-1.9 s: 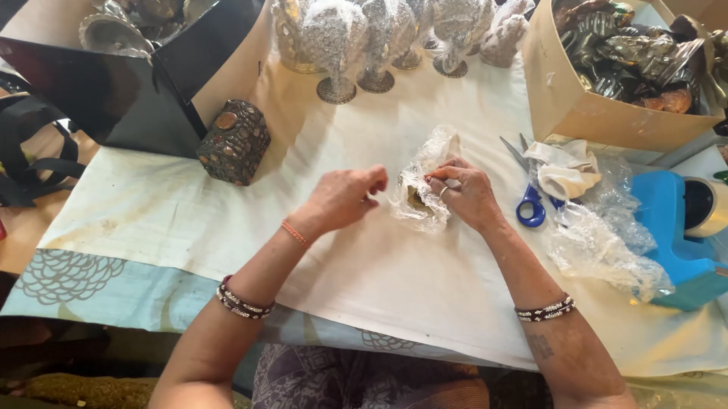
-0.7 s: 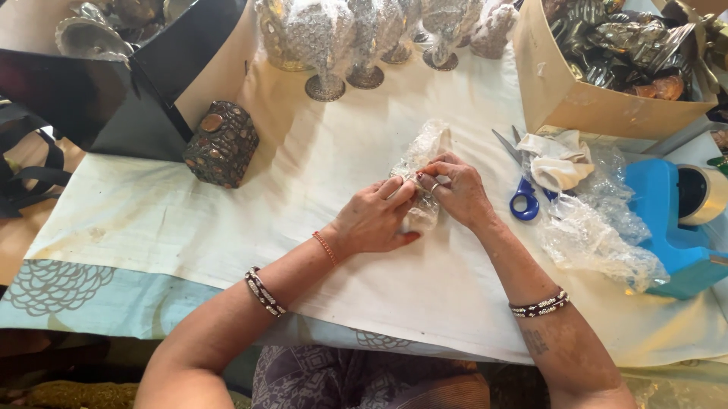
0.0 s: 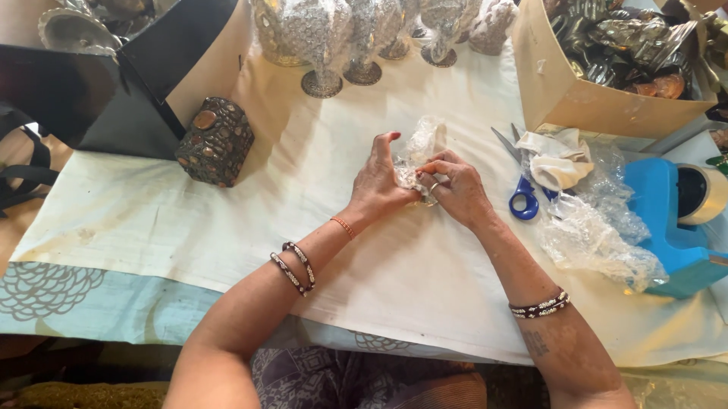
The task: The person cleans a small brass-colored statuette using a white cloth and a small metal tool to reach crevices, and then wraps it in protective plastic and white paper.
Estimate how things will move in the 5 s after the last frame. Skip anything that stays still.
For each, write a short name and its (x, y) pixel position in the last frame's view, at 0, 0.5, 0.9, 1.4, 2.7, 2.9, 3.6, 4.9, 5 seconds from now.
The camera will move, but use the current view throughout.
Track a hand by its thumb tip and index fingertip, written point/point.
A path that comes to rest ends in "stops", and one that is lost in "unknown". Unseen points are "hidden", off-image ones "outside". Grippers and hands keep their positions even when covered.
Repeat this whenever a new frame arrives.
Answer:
left hand: (424, 196)/(394, 134) (430, 195)/(398, 133) (414, 186)/(402, 134) (421, 183)/(397, 141) (423, 187)/(392, 129) (424, 196)/(411, 134) (430, 176)/(415, 137) (421, 172)/(415, 170) (419, 172)/(398, 148)
right hand: (422, 177)/(418, 171) (429, 195)/(422, 176) (424, 195)/(427, 172) (419, 197)/(423, 174) (444, 170)/(444, 152) (442, 160)/(460, 131) (440, 163)/(441, 153) (429, 176)/(426, 167) (430, 181)/(425, 167)

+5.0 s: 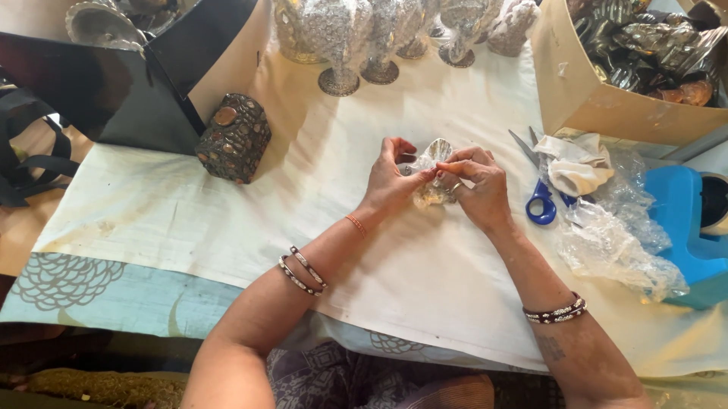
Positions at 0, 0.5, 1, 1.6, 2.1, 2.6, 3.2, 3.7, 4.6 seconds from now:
left hand: (432, 170)/(411, 145) (441, 175)/(442, 155) (444, 181)/(439, 153) (436, 167)/(419, 143) (446, 176)/(444, 171) (445, 175)/(443, 168) stops
right hand: (443, 179)/(439, 165) (446, 182)/(451, 161) (452, 167)/(446, 152) (448, 176)/(441, 158) (452, 179)/(444, 153) (497, 168)/(486, 147) (493, 174)/(466, 158) (505, 147)/(500, 135) outside

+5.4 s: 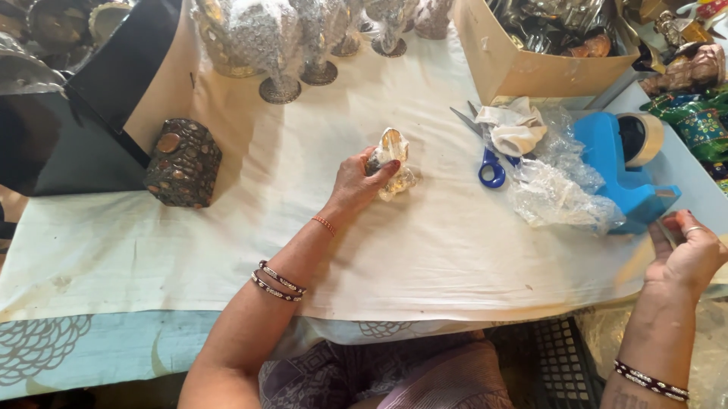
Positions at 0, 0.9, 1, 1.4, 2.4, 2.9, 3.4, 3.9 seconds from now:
small gold figurine in clear plastic wrap: (392, 164) (394, 163) (395, 163) (395, 163) (392, 162) (387, 159) (375, 149) (408, 137)
strip of clear tape: (667, 233) (630, 256) (574, 218) (404, 164) (398, 161) (400, 167) hidden hidden
left hand: (398, 163)/(395, 156) (400, 162)/(395, 156) (400, 162)/(394, 156) (401, 164)/(393, 155) (392, 149)/(391, 156) (385, 145)/(386, 156) (368, 136)/(373, 142) (380, 140)/(389, 131)
right hand: (685, 218)/(684, 216) (677, 233)/(663, 231) (605, 213)/(595, 208) (413, 159)/(405, 170) (403, 165)/(408, 182) (405, 175)/(422, 176) (384, 177)/(397, 150) (412, 160)/(422, 135)

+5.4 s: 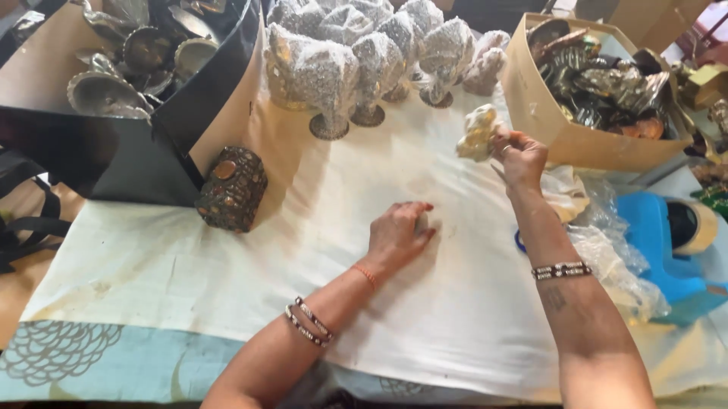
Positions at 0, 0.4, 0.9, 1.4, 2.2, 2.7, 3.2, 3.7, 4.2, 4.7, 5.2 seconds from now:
small gold figurine in clear plastic wrap: (479, 134) (486, 94) (477, 88) (477, 95) stops
brass-colored statuette: (620, 85) (620, 85) (620, 85) (620, 85) (620, 85) (620, 85) (613, 99) (613, 95) (628, 87) (602, 80) (623, 108)
left hand: (433, 230)/(430, 210) (428, 229)/(427, 216) (424, 232)/(422, 222) (424, 224)/(420, 218) (426, 243)/(428, 229) (428, 252)/(429, 240) (431, 251)/(431, 238) stops
right hand: (496, 136)/(494, 136) (498, 102)/(499, 101) (491, 100)/(493, 96) (446, 137)/(463, 121) (638, 247)/(639, 243) (651, 112)/(662, 108) (625, 105)/(634, 111) (615, 103)/(622, 110) (659, 72)/(645, 88) (601, 74)/(620, 86) (616, 107)/(630, 126)

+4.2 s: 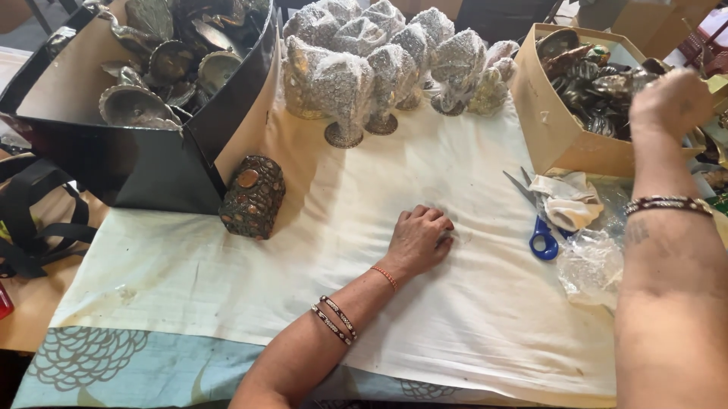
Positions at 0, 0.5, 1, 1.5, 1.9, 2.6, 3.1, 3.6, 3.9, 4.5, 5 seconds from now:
brass-colored statuette: (631, 84) (608, 76) (626, 104) (572, 83) (463, 198) (460, 219) (454, 206) (453, 204) (444, 202) (448, 207) (435, 220)
white cloth: (569, 200) (569, 200) (569, 200) (569, 200) (569, 200) (569, 200) (569, 200) (569, 200) (565, 187) (464, 190) (459, 194)
left hand: (447, 242)/(448, 231) (446, 241)/(445, 232) (447, 240)/(447, 229) (453, 235)/(447, 222) (441, 219)/(421, 184) (441, 227)/(430, 192) (442, 218)/(434, 178) (446, 231)/(452, 192) (432, 214)/(408, 170) (451, 229)/(424, 199) (444, 240)/(427, 196)
right hand: (661, 69)/(647, 85) (606, 71)/(624, 83) (619, 104)/(633, 122) (610, 62)/(610, 78) (474, 195)/(491, 214) (471, 205)/(483, 208) (469, 215)/(475, 191) (539, 189)/(540, 175) (568, 196)/(576, 183) (464, 208)/(467, 202) (456, 221)/(454, 208)

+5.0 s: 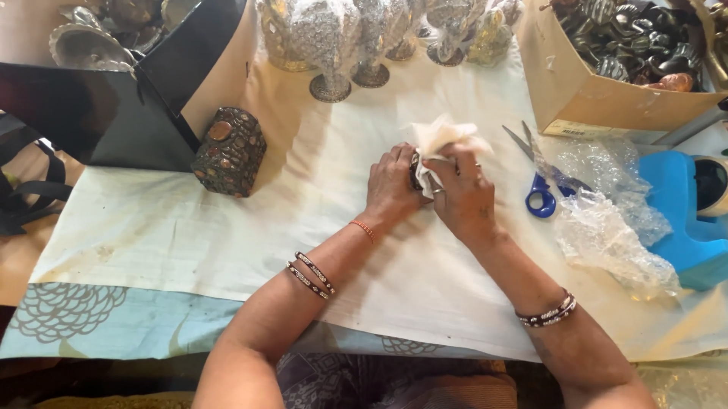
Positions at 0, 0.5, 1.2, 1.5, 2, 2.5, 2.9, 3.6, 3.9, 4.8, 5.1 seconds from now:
brass-colored statuette: (420, 170) (428, 165) (431, 165) (430, 164) (430, 165) (437, 170) (432, 169) (422, 164) (421, 164) (428, 161) (422, 161)
white cloth: (444, 142) (456, 168) (466, 148) (459, 174) (455, 178) (468, 193) (459, 199) (450, 180) (444, 180) (470, 157) (452, 151)
left hand: (432, 194)/(415, 148) (436, 193)/(423, 153) (446, 188)/(424, 153) (445, 189)/(423, 151) (430, 184)/(434, 144) (456, 191)/(426, 129) (457, 194)/(425, 133) (435, 169)/(417, 146) (433, 167)/(412, 147) (439, 178)/(418, 144) (439, 179)/(419, 142)
right hand: (441, 171)/(437, 156) (460, 190)/(453, 178) (472, 157)/(467, 141) (464, 178)/(451, 163) (465, 178)/(450, 153) (463, 184)/(456, 176) (463, 194)/(449, 185) (456, 174)/(452, 154) (446, 176)/(448, 163) (486, 156)/(488, 142) (448, 173)/(445, 160)

